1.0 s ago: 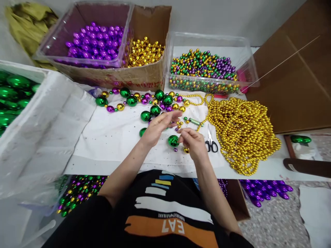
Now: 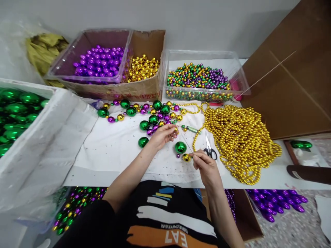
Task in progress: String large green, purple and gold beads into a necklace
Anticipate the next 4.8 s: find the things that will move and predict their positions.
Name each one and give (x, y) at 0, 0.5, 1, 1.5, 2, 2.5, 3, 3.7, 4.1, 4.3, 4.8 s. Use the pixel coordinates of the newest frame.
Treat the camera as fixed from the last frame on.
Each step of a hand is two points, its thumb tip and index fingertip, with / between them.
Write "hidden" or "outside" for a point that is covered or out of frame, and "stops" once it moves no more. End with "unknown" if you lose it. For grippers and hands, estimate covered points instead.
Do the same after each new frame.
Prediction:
long beading needle: (187, 142) (174, 144) (174, 145) (178, 141) (188, 139) (188, 139) (188, 139) (178, 141) (179, 142) (179, 142) (181, 143)
medium purple bead: hidden hidden hidden hidden hidden hidden hidden (166, 121) (167, 121) (169, 125) (172, 133)
small gold bead: (176, 132) (160, 128) (160, 129) (167, 129) (191, 148) (191, 148) (191, 148) hidden hidden hidden hidden
left hand: (176, 129)/(178, 127) (159, 127)/(160, 128) (159, 129)/(160, 128) (168, 126)/(169, 125) (176, 122)/(179, 125) (176, 126)/(177, 125) (169, 120)/(169, 119) (164, 118)/(165, 119) (165, 120)/(166, 120) (169, 125)/(170, 120) (173, 134)/(173, 127)
right hand: (193, 156)/(190, 155) (188, 161)/(184, 158) (187, 162)/(184, 159) (186, 154)/(185, 153) (192, 153)/(191, 153) (192, 153)/(191, 153) (192, 153)/(191, 153) (189, 159)/(187, 158) (189, 160)/(187, 158) (187, 158)/(186, 156) (189, 156)/(188, 155)

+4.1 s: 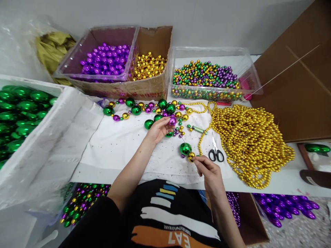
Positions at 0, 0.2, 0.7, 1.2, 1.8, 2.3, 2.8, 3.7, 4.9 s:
long beading needle: (184, 142) (185, 142) (187, 143) (185, 143) (184, 140) (180, 139) (174, 142) (172, 139) (197, 133)
partly strung bead necklace: (191, 156) (190, 155) (190, 157) (187, 156) (185, 157) (189, 156) (182, 156) hidden (186, 159)
medium purple bead: (173, 121) (175, 125) (177, 133) (172, 132) (159, 125) (166, 131) (166, 133) (164, 133) (185, 167)
left hand: (171, 119)/(172, 119) (175, 125)/(175, 120) (179, 134)/(179, 127) (176, 135)/(175, 127) (162, 123)/(162, 122) (163, 124)/(166, 128) (161, 126)/(166, 131) (162, 127)/(165, 132) (182, 131)/(186, 135)
right hand: (195, 160)/(192, 158) (193, 158)/(191, 156) (194, 157)/(194, 156) (190, 156)/(191, 157) (189, 147)/(189, 150) (194, 146)/(189, 141) (183, 150)/(176, 145) (178, 146)/(172, 140) (198, 150)/(195, 154)

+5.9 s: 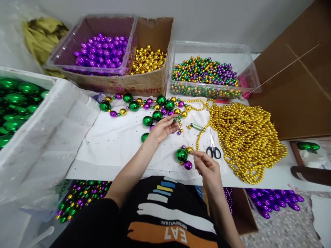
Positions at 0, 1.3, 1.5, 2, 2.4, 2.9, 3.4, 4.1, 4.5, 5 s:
long beading needle: (185, 138) (175, 136) (174, 134) (192, 132) (197, 127) (202, 131) (199, 134) (174, 142) stops
partly strung bead necklace: (185, 156) (176, 158) (175, 158) (182, 155) (183, 154) (185, 156) (188, 156) (184, 157) stops
large green bead: (145, 138) (147, 138) (144, 136) (144, 127) (147, 135) (150, 138) stops
small green bead: (175, 121) (179, 147) (179, 148) (195, 147) (198, 146) (200, 150) (198, 153) hidden hidden hidden
left hand: (174, 120)/(177, 115) (152, 139)/(145, 130) (148, 133)/(147, 132) (139, 120)/(150, 122) (144, 128)/(149, 130) (153, 132)/(152, 126) (167, 120)/(171, 121) (160, 121)/(162, 116) (158, 123)/(159, 116) (162, 127)/(161, 115)
right hand: (194, 156)/(191, 153) (181, 151)/(181, 152) (180, 152)/(181, 153) (195, 152)/(195, 153) (198, 152)/(199, 154) (200, 155)/(201, 156) (200, 157)/(199, 159) (184, 161)/(184, 163) (182, 161)/(182, 163) (180, 157)/(180, 158)

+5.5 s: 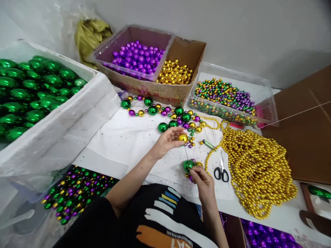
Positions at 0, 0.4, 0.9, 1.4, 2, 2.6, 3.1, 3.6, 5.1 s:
long beading needle: (187, 154) (182, 153) (187, 154) (191, 154) (192, 153) (189, 152) (185, 151) (180, 145) (221, 165)
partly strung bead necklace: (192, 168) (186, 170) (188, 169) (198, 165) (202, 167) (198, 164) (192, 162) (185, 167) (200, 174)
medium gold bead: (183, 138) (178, 136) (172, 132) (176, 140) (175, 142) (175, 142) (178, 144) (193, 184) (193, 184)
small green bead: hidden hidden hidden (214, 172) (203, 166) (198, 163) (194, 160) hidden hidden
left hand: (185, 143)/(184, 131) (180, 138)/(177, 132) (175, 132)/(172, 130) (176, 134)/(179, 140) (175, 134)/(179, 141) (175, 135)/(178, 142) (178, 136)/(181, 143) (187, 140)/(197, 145) (194, 145)/(196, 149)
right hand: (191, 170)/(190, 172) (187, 168)/(187, 163) (193, 163)/(193, 168) (203, 162)/(202, 164) (198, 159)/(194, 161) (194, 157)/(192, 161) (190, 155)/(188, 160) (185, 163)/(180, 164) (229, 174)/(224, 178)

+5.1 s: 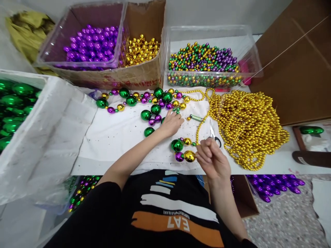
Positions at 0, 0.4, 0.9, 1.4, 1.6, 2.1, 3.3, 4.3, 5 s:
long beading needle: (202, 135) (177, 131) (168, 137) (169, 135) (173, 130) (165, 138) (161, 141) (166, 141) (166, 142)
partly strung bead necklace: (183, 149) (181, 156) (177, 154) (176, 154) (177, 154) (175, 154) (175, 153) (172, 155) (171, 154)
large green bead: (149, 132) (149, 132) (149, 132) (149, 132) (149, 132) (142, 128) (139, 125) (145, 134) (142, 135)
small purple bead: hidden (163, 122) (156, 120) (162, 125) (174, 132) (171, 146) (171, 151) (172, 148) (171, 148)
left hand: (180, 124)/(183, 127) (163, 120)/(166, 119) (154, 120)/(154, 117) (158, 126)/(153, 115) (146, 127)/(142, 123) (136, 122)/(145, 123) (132, 121)/(142, 121) (135, 135)/(149, 126) (135, 136)/(148, 125)
right hand: (209, 142)/(206, 147) (185, 147)/(182, 147) (179, 154)/(176, 152) (178, 148)/(177, 149) (180, 145)/(180, 147) (173, 150)/(174, 151) (174, 153)/(174, 155) (174, 150)/(173, 151) (172, 149)/(173, 151)

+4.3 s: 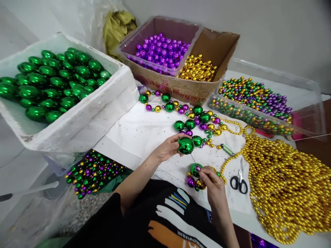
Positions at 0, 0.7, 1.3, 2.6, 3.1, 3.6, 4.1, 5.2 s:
long beading needle: (193, 158) (193, 160) (191, 157) (147, 129) (174, 137) (227, 160) (245, 154) (213, 155)
partly strung bead necklace: (196, 176) (195, 174) (192, 173) (194, 177) (205, 174) (205, 180) (209, 179) (203, 178)
large green bead: (186, 145) (184, 145) (187, 151) (169, 171) (180, 173) (199, 167) stops
small purple bead: (198, 169) (197, 168) (193, 162) hidden hidden hidden hidden hidden
left hand: (180, 144)/(189, 139) (181, 144)/(191, 138) (186, 144)/(193, 142) (141, 112)/(155, 111) (172, 121)/(184, 124) (216, 136)/(217, 138) (214, 143)/(214, 145) (208, 128)/(211, 130)
right hand: (200, 171)/(198, 172) (199, 170)/(197, 172) (195, 164)/(198, 165) (167, 170)/(167, 171) (179, 164)/(176, 162) (225, 169)/(222, 169) (234, 171)/(232, 168) (220, 176)/(217, 172)

